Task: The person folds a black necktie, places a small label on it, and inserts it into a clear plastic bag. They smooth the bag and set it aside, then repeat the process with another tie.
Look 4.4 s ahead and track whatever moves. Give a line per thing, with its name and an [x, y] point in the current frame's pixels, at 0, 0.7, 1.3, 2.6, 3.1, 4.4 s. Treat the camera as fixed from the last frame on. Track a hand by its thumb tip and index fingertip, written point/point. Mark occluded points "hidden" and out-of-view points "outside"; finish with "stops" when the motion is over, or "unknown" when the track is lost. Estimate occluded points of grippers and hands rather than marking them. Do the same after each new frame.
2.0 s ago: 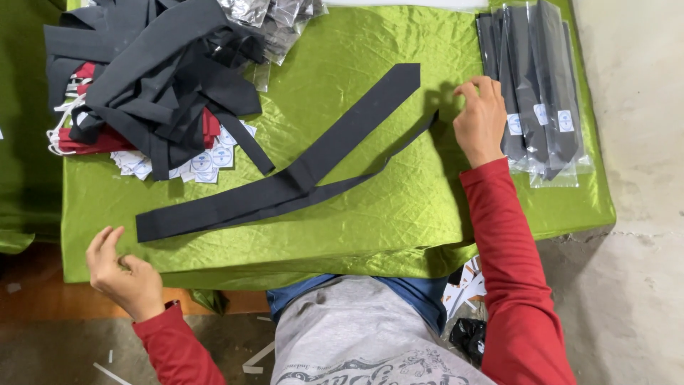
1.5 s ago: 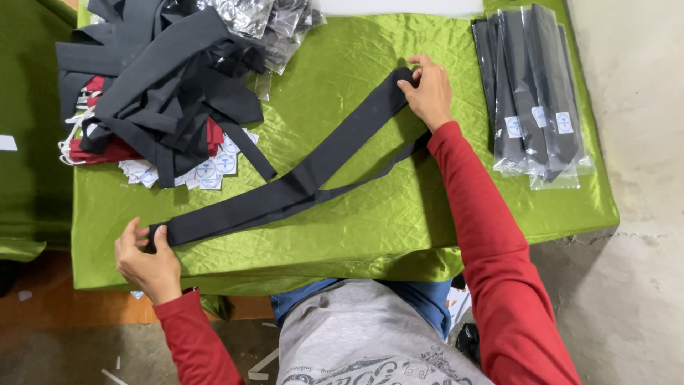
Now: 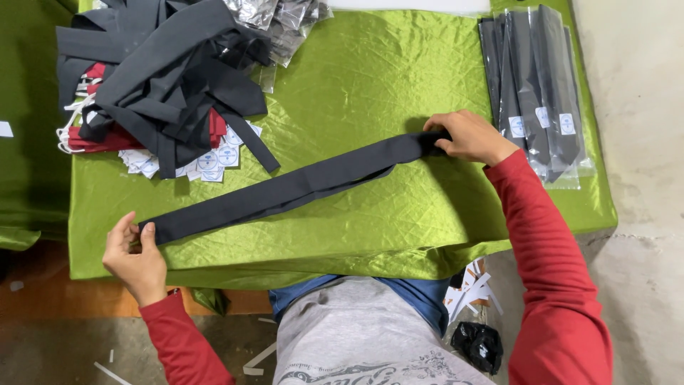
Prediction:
black necktie: [299, 183] [317, 182] [309, 188] [303, 164] [300, 164] [297, 158]
left hand: [149, 224]/[134, 213] [146, 225]/[131, 215] [139, 225]/[128, 216] [147, 234]/[134, 222] [309, 197]/[302, 166] [313, 188]/[302, 162]
right hand: [443, 142]/[428, 133] [481, 129]/[490, 134] [461, 133]/[468, 108] [448, 85]/[455, 68] [311, 192]/[292, 170] [309, 191]/[301, 159]

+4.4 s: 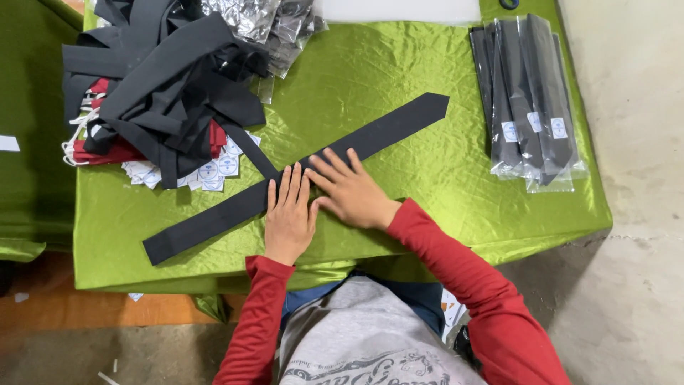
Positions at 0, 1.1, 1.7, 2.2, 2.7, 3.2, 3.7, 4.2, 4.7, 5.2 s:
left hand: [318, 201]/[307, 174] [289, 183]/[298, 164] [160, 238]/[152, 232] [157, 237]/[152, 231] [153, 239]/[154, 237] stops
right hand: [314, 203]/[305, 172] [416, 118]/[412, 115] [453, 103]/[459, 85] [353, 158]/[348, 128] [426, 121]/[439, 94] [350, 199]/[344, 167] [333, 205]/[327, 167] [427, 131]/[438, 104] [305, 234]/[288, 203] [422, 130]/[436, 100]

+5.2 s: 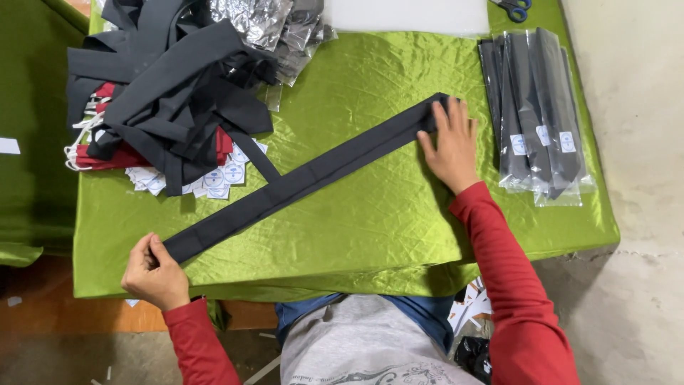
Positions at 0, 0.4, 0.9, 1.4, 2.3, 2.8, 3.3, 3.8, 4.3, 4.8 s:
right hand: [421, 132]/[436, 103] [318, 193]/[311, 169] [345, 172]/[345, 149] [424, 120]/[431, 104] [430, 106]/[438, 109] [338, 208]/[334, 176] [368, 180]/[367, 159] [382, 156]/[382, 144] [365, 175]/[364, 155] [345, 205]/[341, 170]

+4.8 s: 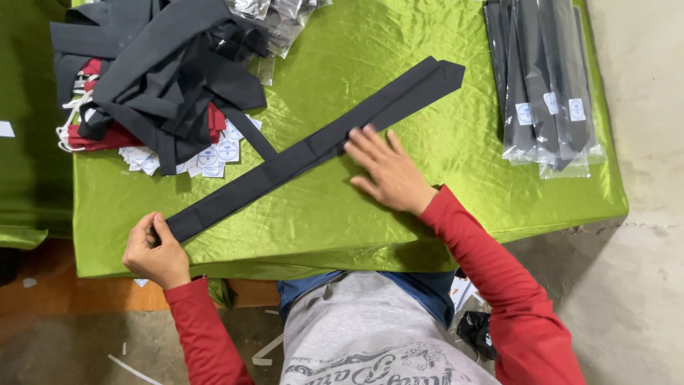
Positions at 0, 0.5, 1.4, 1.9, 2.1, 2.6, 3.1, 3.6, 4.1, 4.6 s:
right hand: [349, 182]/[344, 146] [371, 158]/[372, 122] [433, 85]/[420, 73] [434, 94]/[454, 70] [423, 102]/[435, 79] [434, 95]/[452, 66] [430, 99]/[435, 81] [447, 83]/[455, 90] [440, 88]/[449, 78] [438, 83]/[453, 48]

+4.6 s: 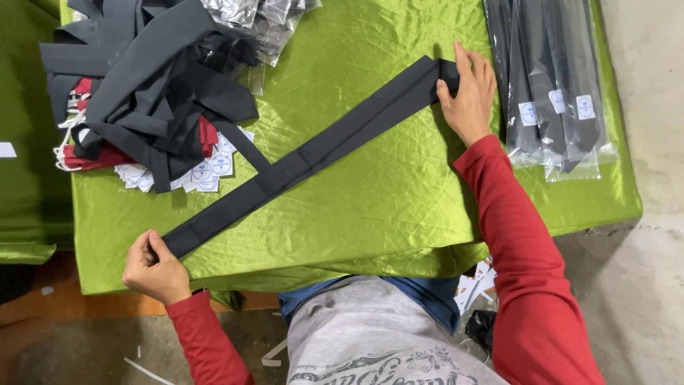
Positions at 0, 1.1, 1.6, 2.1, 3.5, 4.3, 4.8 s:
black necktie: [310, 153] [304, 157] [339, 144] [332, 146] stops
left hand: [149, 235]/[151, 233] [155, 233]/[148, 229] [219, 225]/[213, 215] [199, 232]/[194, 219] [193, 237]/[173, 228] [181, 241]/[183, 234] [183, 232]/[179, 227]
right hand: [443, 81]/[458, 43] [424, 57]/[431, 57] [546, 13]/[564, 2] [512, 41]/[523, 30] [489, 47]/[493, 58] [472, 53]/[486, 45] [479, 49]/[495, 42]

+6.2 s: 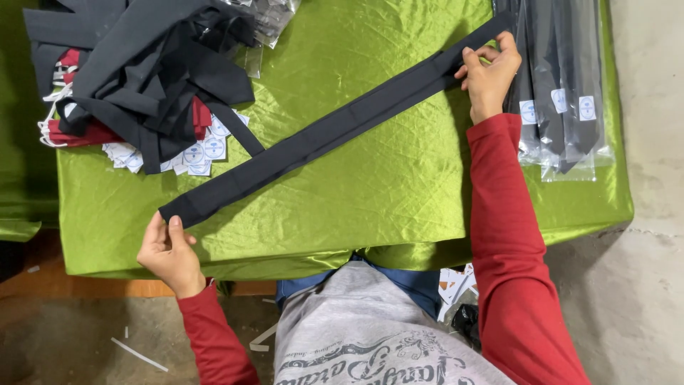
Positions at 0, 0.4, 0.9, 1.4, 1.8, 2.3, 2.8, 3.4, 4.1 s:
black necktie: [323, 133] [324, 130] [324, 131] [336, 130] [331, 134] [334, 134] [336, 131] [313, 145] [303, 152]
left hand: [175, 218]/[158, 211] [178, 212]/[161, 205] [176, 211]/[161, 204] [216, 220]/[195, 193] [206, 210]/[199, 199] [235, 190]/[221, 212] [209, 197]/[211, 206] [148, 230]/[140, 226] [136, 232]/[139, 233]
right hand: [468, 48]/[488, 36] [471, 51]/[503, 33] [475, 49]/[506, 35] [524, 42]/[555, 35] [531, 33]/[543, 34] [520, 33]/[527, 34] [500, 35]/[512, 33] [481, 55]/[482, 44] [434, 83]/[451, 78]

